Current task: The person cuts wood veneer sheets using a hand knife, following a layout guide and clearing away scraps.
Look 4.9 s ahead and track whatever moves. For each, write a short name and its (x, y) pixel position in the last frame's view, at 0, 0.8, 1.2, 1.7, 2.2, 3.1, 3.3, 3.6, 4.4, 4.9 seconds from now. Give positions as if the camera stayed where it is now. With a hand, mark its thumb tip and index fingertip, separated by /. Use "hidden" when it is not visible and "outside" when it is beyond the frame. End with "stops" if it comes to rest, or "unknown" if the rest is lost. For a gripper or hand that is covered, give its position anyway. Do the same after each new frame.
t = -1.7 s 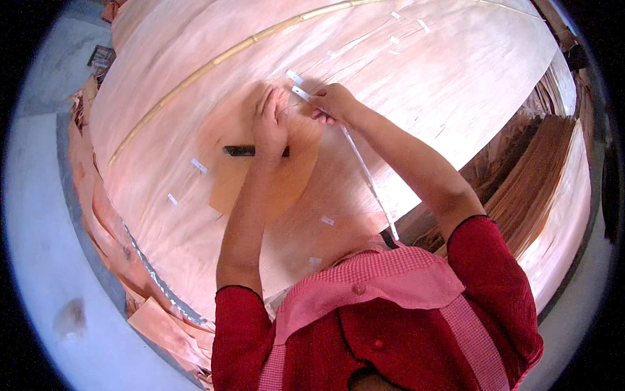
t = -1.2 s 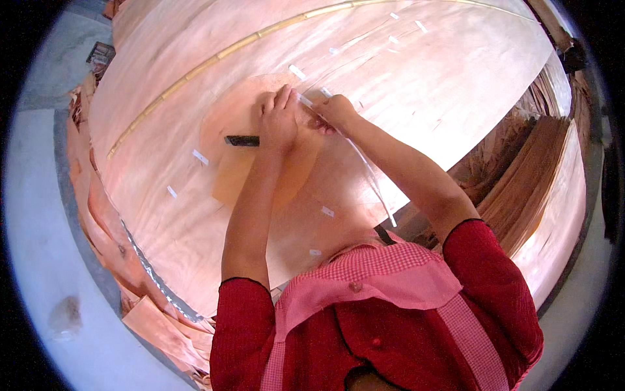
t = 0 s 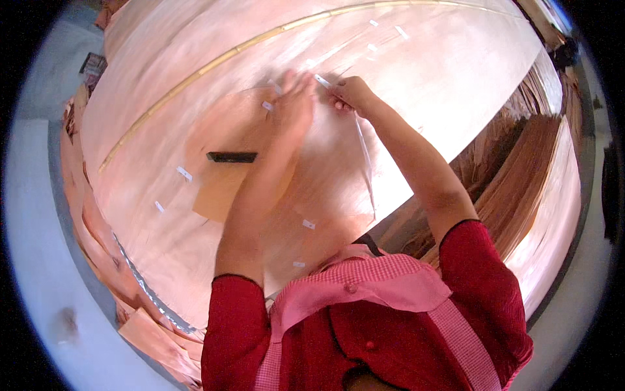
white paper tape strip: (361, 142) (332, 138) (316, 142) (226, 114) (223, 118) (316, 214) (323, 215) (321, 211) (235, 204) (226, 205)
left hand: (314, 99)/(312, 86) (266, 127)/(266, 116) (275, 131)/(276, 116) (202, 122)/(192, 109) (209, 124)/(215, 113) (287, 206)/(282, 188) (288, 203)/(285, 185) (295, 215)/(298, 198) (237, 219)/(227, 204) (224, 217)/(218, 204)
right hand: (330, 87)/(333, 96) (291, 110)/(294, 116) (284, 120)/(287, 119) (210, 111)/(210, 118) (225, 117)/(228, 121) (299, 201)/(300, 203) (303, 199)/(305, 198) (310, 201)/(313, 201) (229, 203)/(233, 208) (227, 201)/(236, 202)

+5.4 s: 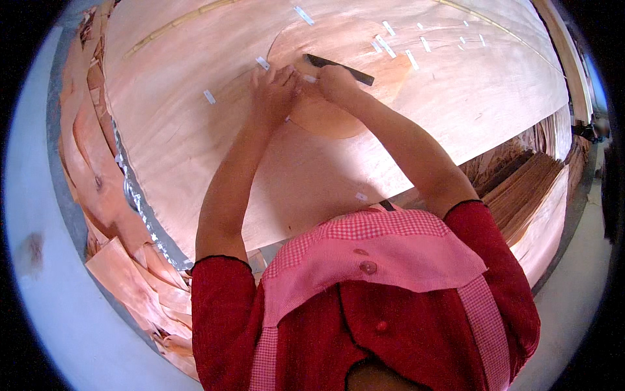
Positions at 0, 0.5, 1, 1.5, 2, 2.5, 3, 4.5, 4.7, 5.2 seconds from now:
black hand knife: (340, 68) (340, 68) (340, 68) (340, 68) (340, 68) (340, 68) (340, 68) (340, 68) (331, 66) (504, 71)
white paper tape strip: (311, 79) (338, 132) (332, 147) (350, 126) (308, 91) (304, 101) (311, 103) hidden hidden hidden
left hand: (292, 88)/(294, 75) (321, 153)/(321, 131) (323, 152)/(326, 132) (313, 137)/(311, 119) (272, 105)/(264, 95) (278, 119)/(277, 111) (293, 127)/(288, 113) (357, 106)/(328, 77) (354, 106)/(326, 81) (397, 115)/(388, 93)
right hand: (312, 81)/(318, 86) (343, 142)/(340, 149) (330, 140)/(326, 147) (352, 134)/(356, 136) (313, 91)/(316, 99) (308, 104)/(307, 110) (324, 102)/(321, 104) (374, 65)/(382, 41) (336, 77)/(337, 61) (493, 74)/(493, 69)

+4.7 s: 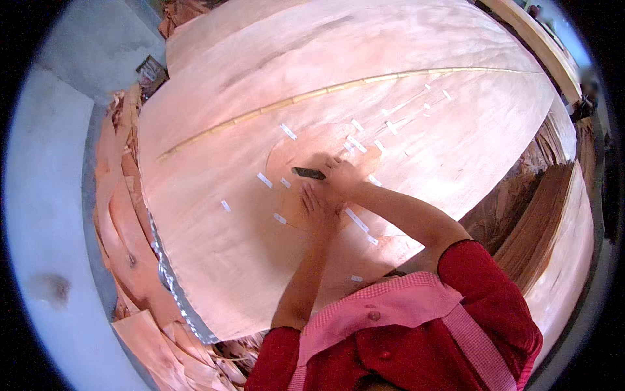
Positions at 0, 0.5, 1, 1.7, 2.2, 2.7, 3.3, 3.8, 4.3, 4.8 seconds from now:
black hand knife: (312, 174) (477, 113) (504, 125) (481, 82) (480, 64) (458, 53) (459, 71) (499, 178) (480, 156) (487, 138)
long bamboo stick: (347, 85) (347, 85) (347, 85) (396, 104) (382, 98) (375, 104) (366, 179) stops
large taped veneer sheet: (376, 117) (376, 117) (376, 117) (377, 124) (366, 130) (375, 137) (384, 214) stops
left hand: (342, 203)/(313, 186) (379, 202)/(367, 184) (453, 200)/(446, 177) (421, 103)/(409, 92) (428, 115)/(416, 104) (406, 112)/(392, 97) (389, 119)/(378, 105) (460, 92)/(461, 77) (471, 76)/(463, 63) (472, 80)/(464, 64)
right hand: (322, 181)/(321, 167) (468, 122)/(466, 116) (503, 131)/(505, 122) (483, 84)/(475, 78) (481, 67)/(476, 64) (462, 57)/(456, 54) (456, 77)/(451, 72) (489, 175)/(488, 177) (474, 155)/(474, 154) (482, 139)/(482, 140)

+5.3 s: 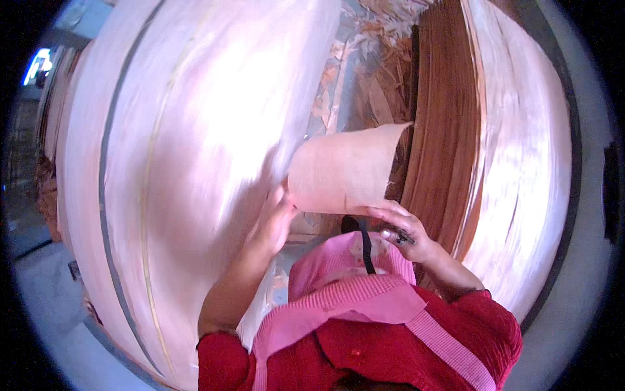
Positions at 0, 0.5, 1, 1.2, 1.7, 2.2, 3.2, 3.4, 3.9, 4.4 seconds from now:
black hand knife: (398, 235) outside (194, 363) (157, 330) (144, 269) (160, 342) (162, 349) (164, 351) (164, 326) (150, 258)
long veneer offcut: (344, 171) outside outside outside (170, 331) (164, 324) (169, 330) (167, 331) (175, 317) (166, 300)
left hand: (282, 201)/(274, 175) outside outside outside (163, 352)/(158, 353) (171, 351)/(163, 350) (169, 346)/(162, 349) (167, 349)/(160, 351) (165, 333)/(156, 331) (167, 333)/(156, 333)
right hand: (376, 235)/(364, 213) outside (203, 373)/(194, 365) (168, 343)/(163, 333) (147, 277)/(138, 269) (163, 345)/(163, 342) (163, 351)/(163, 348) (165, 354)/(164, 352) (160, 324)/(159, 326) (140, 246)/(142, 258)

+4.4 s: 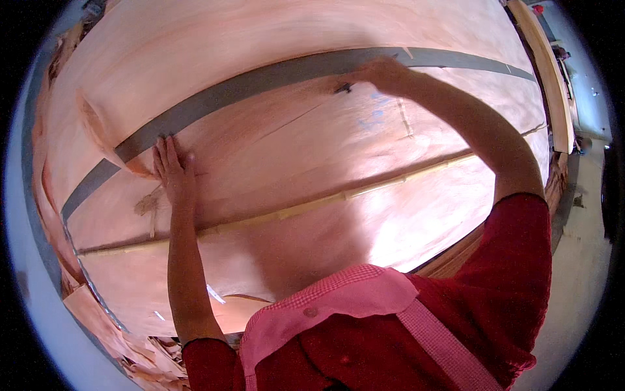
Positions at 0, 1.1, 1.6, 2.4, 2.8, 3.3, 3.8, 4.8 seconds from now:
black hand knife: (345, 88) outside (248, 47) (246, 35) stops
long veneer offcut: (293, 132) (228, 40) (189, 36) (183, 66) stops
leaf-shaped veneer patch: hidden hidden (245, 127) (193, 118) (225, 124) stops
left hand: (189, 156)/(168, 139) (156, 133)/(160, 126) (149, 123)/(150, 126) (127, 198)/(110, 177) (188, 315)/(170, 313) (185, 345)/(176, 341) (130, 333)/(127, 330) (91, 269)/(92, 268)
right hand: (367, 75)/(341, 76) outside/(330, 4) (253, 54)/(254, 40) (317, 226)/(301, 218) (271, 283)/(255, 282) (194, 318)/(182, 314) (118, 292)/(109, 287) (83, 276)/(80, 272)

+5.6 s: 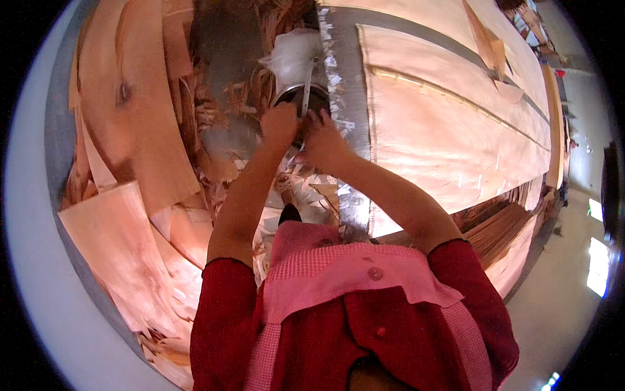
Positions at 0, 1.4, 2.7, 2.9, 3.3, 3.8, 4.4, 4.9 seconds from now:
white paper tape strip: (307, 93) (520, 197) (528, 103) (521, 111) (515, 107) (517, 111) (503, 115) (507, 99)
left hand: (291, 117)/(288, 110) (524, 188)/(525, 185) (511, 106)/(512, 101) (512, 105)/(513, 101) (510, 105)/(511, 101) (509, 105)/(508, 98) (502, 107)/(505, 99) (501, 108)/(500, 100)
right hand: (300, 158)/(305, 124) (517, 202)/(514, 196) (528, 107)/(527, 105) (522, 112)/(520, 114) (515, 104)/(513, 109) (515, 111)/(514, 114) (501, 103)/(499, 106) (509, 103)/(507, 102)

